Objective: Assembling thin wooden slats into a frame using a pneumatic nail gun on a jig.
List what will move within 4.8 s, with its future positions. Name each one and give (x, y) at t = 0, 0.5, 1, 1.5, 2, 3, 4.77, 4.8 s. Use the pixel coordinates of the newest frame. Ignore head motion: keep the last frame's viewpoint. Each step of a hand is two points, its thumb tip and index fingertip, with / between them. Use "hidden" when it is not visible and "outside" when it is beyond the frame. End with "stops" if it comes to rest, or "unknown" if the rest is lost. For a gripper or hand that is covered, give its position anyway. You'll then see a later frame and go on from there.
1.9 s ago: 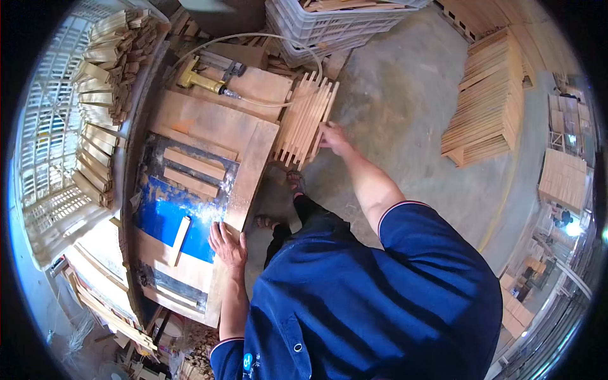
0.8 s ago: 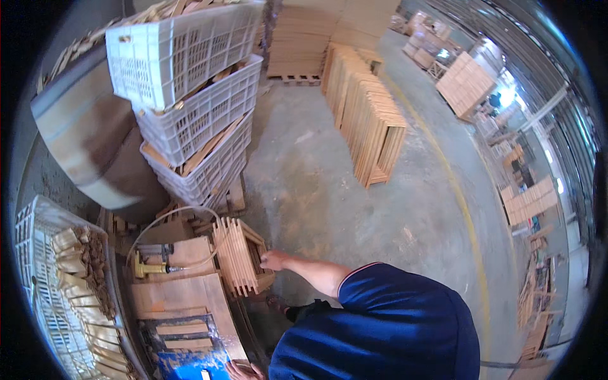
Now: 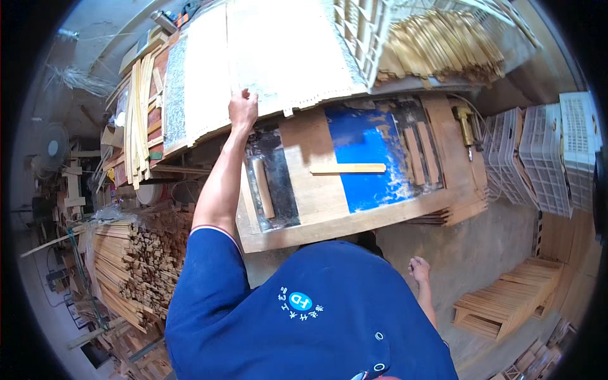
long wooden slat: hidden (268, 55) (257, 68) (348, 205) (346, 209) (359, 207) stops
long wooden slat: hidden hidden hidden hidden hidden (148, 84) (333, 125) (333, 125)
short wooden slat: (348, 168) (348, 168) (348, 168) (348, 168) (348, 168) (348, 168) (321, 185) (321, 185)
left hand: (256, 92)/(247, 89) (276, 75)/(277, 75) (271, 151)/(274, 153) (327, 216)/(312, 214) (234, 171)/(233, 171) (196, 146)/(206, 150) (313, 216)/(307, 206) (315, 214)/(309, 204)
right hand: (411, 260)/(412, 257) (406, 266)/(410, 264) (398, 204)/(404, 188) (374, 200)/(376, 191) (366, 203)/(365, 196) (371, 196)/(381, 175) (388, 69)/(403, 66) (383, 66)/(400, 64)

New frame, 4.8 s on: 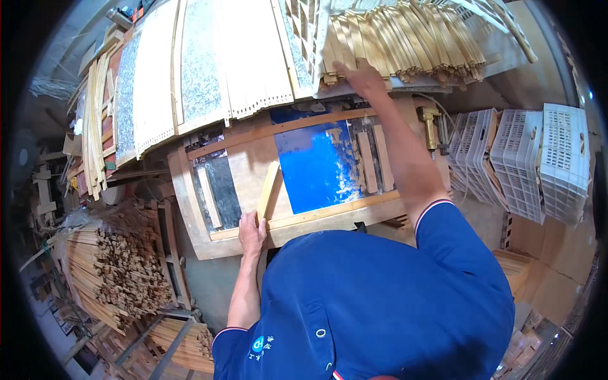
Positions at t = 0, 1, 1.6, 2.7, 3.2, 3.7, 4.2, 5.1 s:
short wooden slat: (268, 191) (267, 189) (267, 188) (234, 212) stops
bundle of short wooden slats: (340, 47) (334, 50) (338, 84) (326, 162) (276, 196) (266, 185) (270, 183) (277, 181)
left hand: (263, 221)/(256, 211) (263, 215)/(255, 207) (263, 215)/(254, 207) (316, 192)/(311, 179) (306, 194)/(320, 200) (271, 191)/(287, 187) (278, 200)/(288, 203) (250, 178)/(248, 172)
right hand: (337, 65)/(359, 61) (320, 70)/(344, 63) (346, 102)/(358, 96) (321, 188)/(318, 173) (303, 193)/(288, 177) (266, 182)/(265, 159) (276, 163)/(285, 159) (380, 173)/(383, 160)

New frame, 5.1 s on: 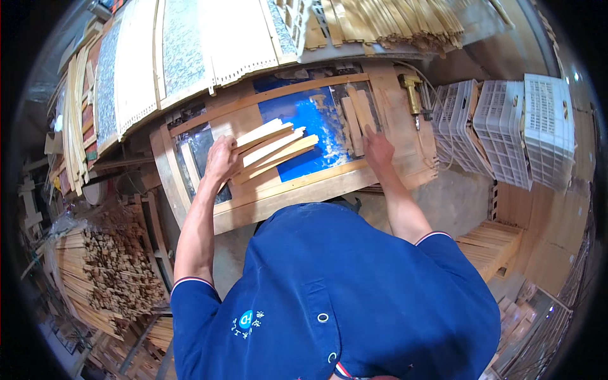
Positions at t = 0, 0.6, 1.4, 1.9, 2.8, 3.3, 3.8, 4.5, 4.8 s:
yellow pneumatic nail gun: (414, 95) (414, 95) (414, 95) (414, 95) (414, 95) (414, 95) (414, 95) (423, 97) (385, 91)
bundle of short wooden slats: (271, 149) (271, 149) (271, 149) (271, 149) (254, 157) (267, 155) (267, 154) stops
short wooden slat: (257, 134) (185, 172) (187, 176) stops
left hand: (235, 149)/(233, 144) (195, 194)/(184, 190) (235, 173)/(235, 171) (233, 179)/(222, 163) (239, 169)/(227, 170) (234, 171)/(221, 158) (289, 187)/(278, 169) (295, 184)/(291, 174) (292, 184)/(287, 173)
right hand: (366, 139)/(367, 127) (367, 129)/(365, 121) (396, 129)/(394, 122) (305, 126)/(295, 98) (268, 154)/(245, 141) (270, 169)/(241, 151) (280, 158)/(265, 134) (417, 96)/(423, 93) (382, 95)/(387, 97)

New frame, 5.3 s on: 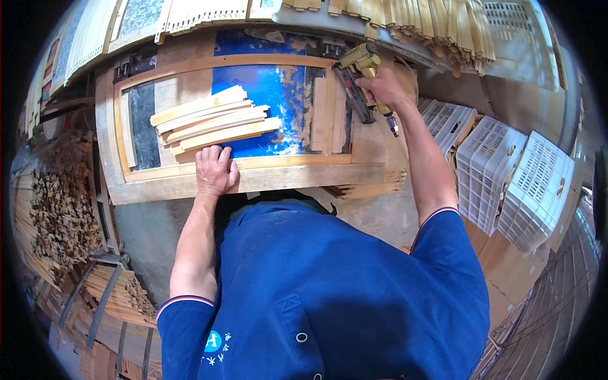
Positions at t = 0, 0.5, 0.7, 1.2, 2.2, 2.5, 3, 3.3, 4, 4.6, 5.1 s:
yellow pneumatic nail gun: (361, 76) (360, 80) (359, 118) (343, 174) (123, 85) (112, 85) (111, 87) (119, 184) (124, 181) (136, 162) (396, 121)
right hand: (356, 82)/(362, 86) (360, 89)/(366, 91) (364, 132)/(365, 123) (361, 179)/(352, 165) (146, 83)/(163, 73) (134, 76)/(145, 69) (136, 79)/(143, 66) (144, 165)/(136, 166) (149, 161)/(142, 160) (173, 152)/(159, 142) (395, 136)/(403, 125)

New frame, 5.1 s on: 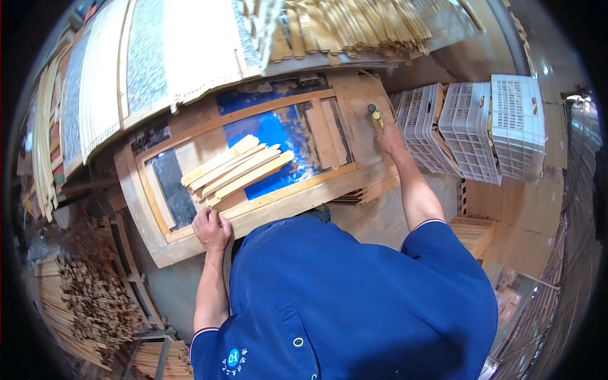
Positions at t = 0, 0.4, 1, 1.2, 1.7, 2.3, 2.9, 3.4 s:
yellow pneumatic nail gun: (377, 121) (377, 100) (380, 104) stops
rectangular wooden frame: (249, 160) (249, 160) (242, 157) (239, 156) (307, 164) (368, 226) (375, 209) (363, 188)
left hand: (221, 219)/(216, 212) (216, 221)/(211, 213) (218, 219)/(214, 217) (222, 219)/(212, 217) (245, 212)/(231, 206) (343, 238)/(353, 236) (284, 222)/(279, 216) (235, 259)/(228, 254)
right hand: (381, 133)/(384, 121) (370, 113)/(375, 99) (261, 123)/(264, 103) (267, 120)/(273, 101) (388, 188)/(404, 181) (386, 210)/(393, 210) (377, 209)/(378, 206) (370, 185)/(364, 186)

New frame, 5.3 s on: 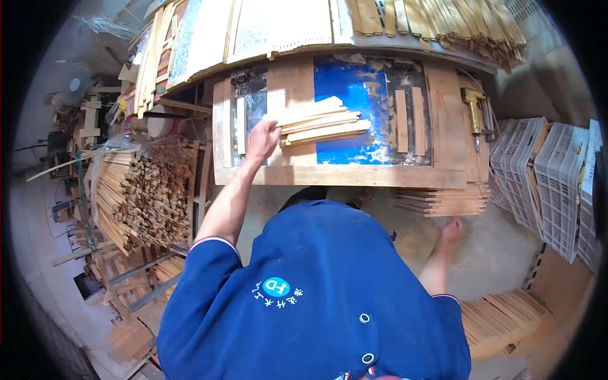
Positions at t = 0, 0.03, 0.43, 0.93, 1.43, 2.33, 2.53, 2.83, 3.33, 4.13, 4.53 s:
long wooden slat: hidden hidden (273, 18) (259, 22) (324, 31) (327, 162) (334, 168) stops
long wooden slat: hidden hidden hidden hidden hidden hidden hidden hidden hidden (303, 121) (308, 80)
left hand: (279, 134)/(275, 128) (276, 125)/(271, 118) (275, 42)/(269, 42) (260, 44)/(268, 41) (258, 141)/(262, 143) (192, 86)/(193, 83) (199, 57)/(199, 57) (189, 58)/(198, 56) (202, 51)/(210, 45) (261, 129)/(254, 115) (292, 162)/(289, 148)
right hand: (453, 214)/(454, 215) (452, 212)/(453, 213) (421, 198)/(424, 196) (397, 197)/(402, 192) (287, 132)/(277, 108) (344, 160)/(343, 151) (339, 177)/(346, 154) (316, 176)/(336, 153) (317, 157)/(333, 142) (337, 130)/(330, 115) (328, 79)/(324, 70)

